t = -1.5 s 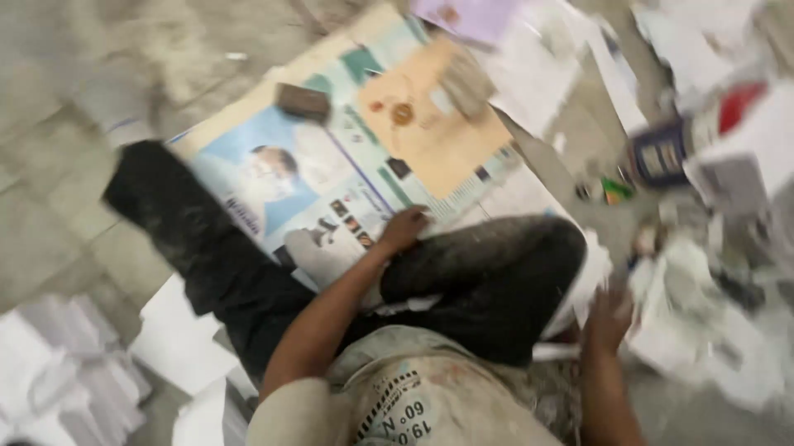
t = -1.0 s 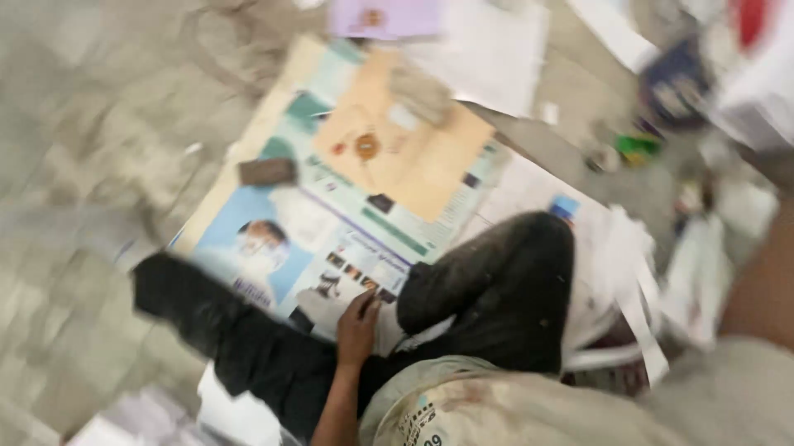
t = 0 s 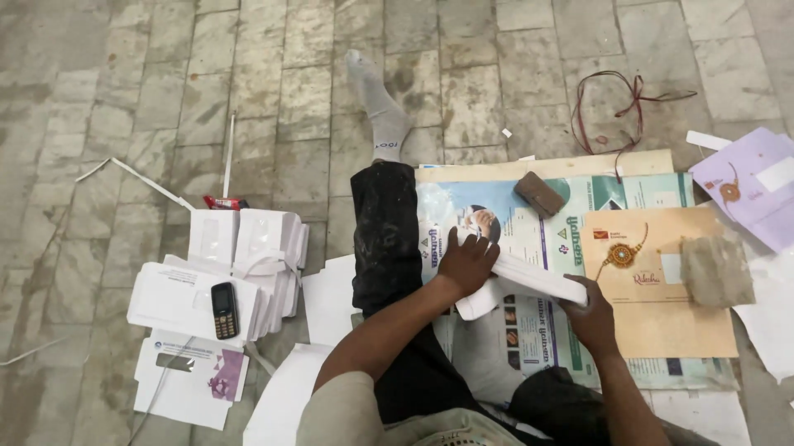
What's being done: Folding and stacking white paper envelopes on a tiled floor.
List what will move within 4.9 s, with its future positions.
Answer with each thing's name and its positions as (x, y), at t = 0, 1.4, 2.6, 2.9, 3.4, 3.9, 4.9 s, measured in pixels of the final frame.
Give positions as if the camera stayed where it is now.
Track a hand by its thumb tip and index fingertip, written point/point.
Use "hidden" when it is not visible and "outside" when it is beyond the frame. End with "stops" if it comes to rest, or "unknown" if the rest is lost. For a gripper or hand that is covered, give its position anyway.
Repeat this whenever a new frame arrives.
stack of white envelopes: (521, 275) (616, 259) (524, 270) (537, 291) (521, 300) (513, 288) (526, 295)
left hand: (492, 270)/(495, 243) (545, 267)/(536, 287) (473, 254)/(470, 252) (488, 294)/(501, 259) (485, 291)/(496, 258) (457, 283)/(469, 251) (481, 297)/(489, 263)
right hand: (553, 292)/(567, 273) (649, 284)/(624, 243) (587, 283)/(573, 279) (562, 306)/(574, 284) (548, 315)/(567, 292) (549, 315)/(564, 293) (544, 316)/(556, 294)

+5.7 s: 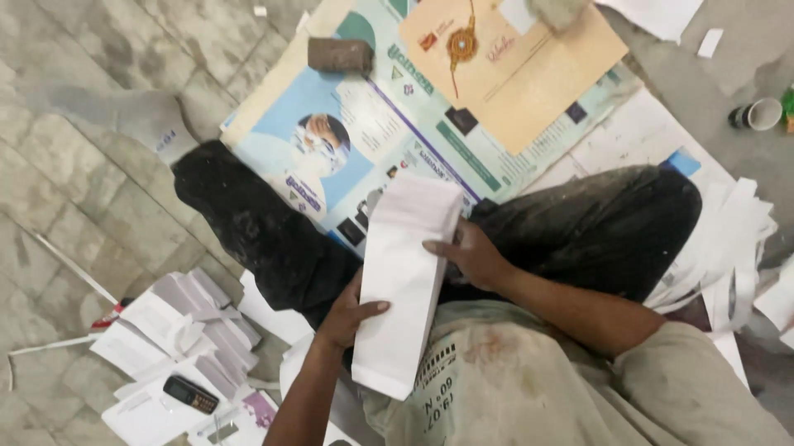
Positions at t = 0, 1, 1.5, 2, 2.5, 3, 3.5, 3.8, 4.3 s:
stack of white envelopes: (404, 285) (458, 134) (451, 170) (460, 139) (448, 142) (454, 132) (452, 139) (442, 154) (438, 154)
left hand: (387, 294)/(382, 256) (422, 179)/(425, 141) (440, 163)/(430, 130) (445, 181)/(430, 138) (346, 222)/(352, 197) (415, 174)/(406, 136) (413, 175)/(395, 121) (402, 192)/(394, 167) (381, 190)/(373, 181)
right hand: (424, 248)/(425, 218) (496, 159)/(496, 151) (476, 165)/(484, 148) (479, 167)/(496, 171) (445, 215)/(443, 204) (460, 162)/(472, 132) (442, 180)/(455, 159) (459, 166)/(460, 154) (458, 157)/(460, 152)

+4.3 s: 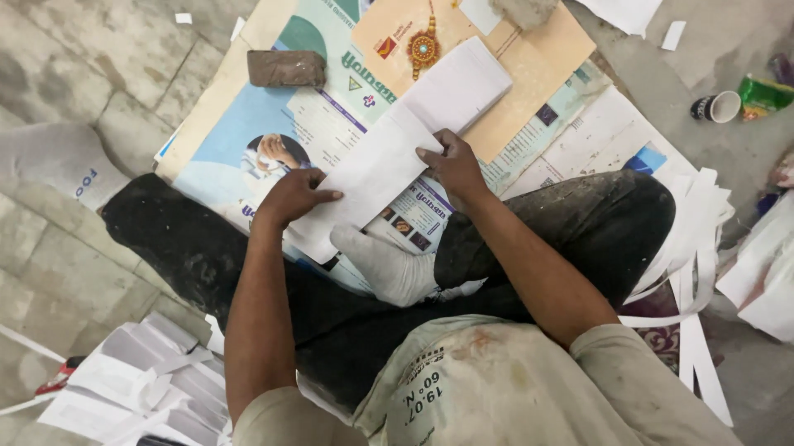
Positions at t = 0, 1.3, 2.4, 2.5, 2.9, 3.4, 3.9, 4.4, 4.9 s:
left hand: (341, 191)/(331, 180) (332, 205)/(308, 190) (390, 179)/(404, 116) (391, 183)/(401, 121) (414, 179)/(404, 135) (424, 165)/(409, 125) (419, 173)/(395, 124) (417, 168)/(403, 124) (440, 144)/(433, 101)
right hand: (419, 150)/(420, 142) (411, 166)/(422, 152) (427, 185)/(421, 151) (437, 189)/(427, 158) (441, 154)/(449, 138) (429, 154)/(436, 149) (427, 153)/(437, 136) (439, 134)/(456, 121) (461, 92)/(463, 85)

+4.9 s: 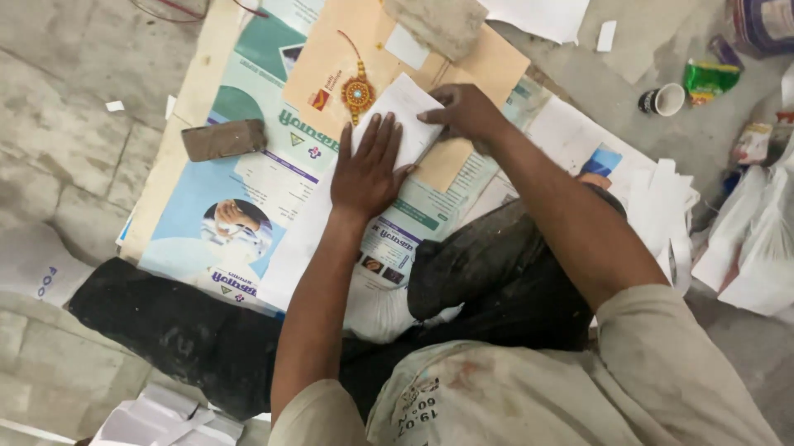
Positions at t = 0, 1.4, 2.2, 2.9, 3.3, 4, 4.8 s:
stack of white envelopes: (360, 180) (353, 175) (343, 198) (369, 174) (367, 166) (381, 155) (378, 156)
grey-beige stone block: (434, 22) outside (421, 38) (427, 94) (387, 100) (378, 151) (400, 128)
left hand: (411, 167)/(394, 127) (411, 168)/(406, 137) (406, 175)/(399, 141) (405, 170)/(361, 129) (404, 176)/(345, 135) (395, 198)/(345, 144) (391, 204)/(333, 162)
right hand: (419, 112)/(421, 103) (400, 20)/outside unknown

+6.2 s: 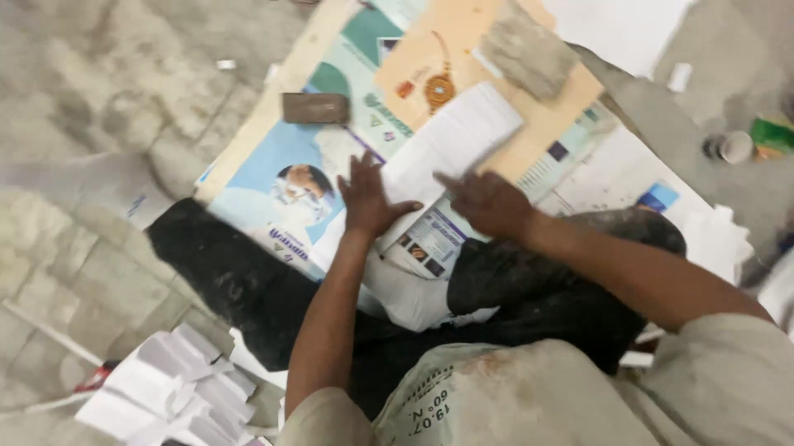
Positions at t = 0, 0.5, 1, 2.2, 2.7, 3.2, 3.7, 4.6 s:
stack of white envelopes: (424, 171) (427, 175) (436, 164) (432, 162) (431, 168) (436, 166) (415, 164) (407, 160)
grey-beige stone block: (528, 52) (528, 52) hidden (474, 154) (454, 97) (545, 9) stops
left hand: (422, 210)/(374, 162) (427, 210)/(384, 161) (427, 211)/(387, 165) (423, 204)/(391, 160) (424, 203)/(388, 157) (427, 202)/(390, 159) (417, 191)/(373, 148) (410, 189)/(377, 151)
right hand: (463, 196)/(460, 180) (499, 204)/(494, 196) unknown

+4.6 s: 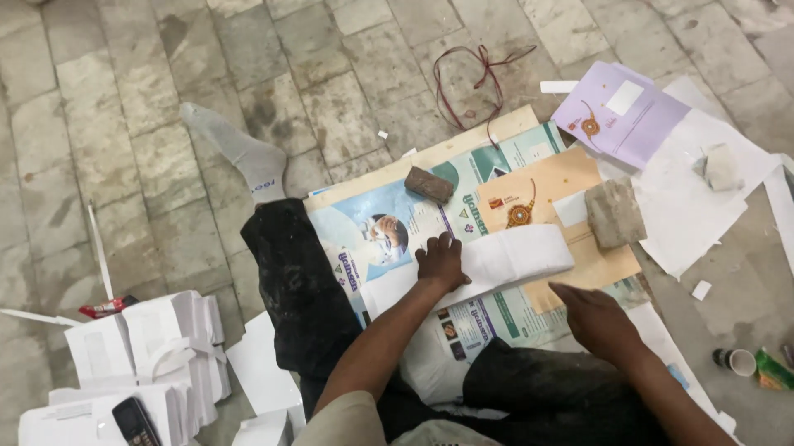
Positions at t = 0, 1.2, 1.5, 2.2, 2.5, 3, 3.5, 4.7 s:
stack of white envelopes: (478, 265) (497, 271) (508, 280) (496, 316) (467, 270) (461, 314) (440, 307) (440, 302)
left hand: (470, 287)/(456, 248) (493, 274)/(486, 253) (501, 284)/(505, 269) (479, 315)/(474, 289) (448, 270)/(452, 255) (454, 311)/(454, 286) (468, 347)/(466, 306) (466, 338)/(464, 299)
right hand: (574, 313)/(558, 280) (506, 318)/(513, 305) (512, 307)/(513, 294) (521, 293)/(526, 277) (488, 293)/(489, 296) (523, 281)/(520, 271) (505, 268)/(495, 275) (497, 256)/(494, 263)

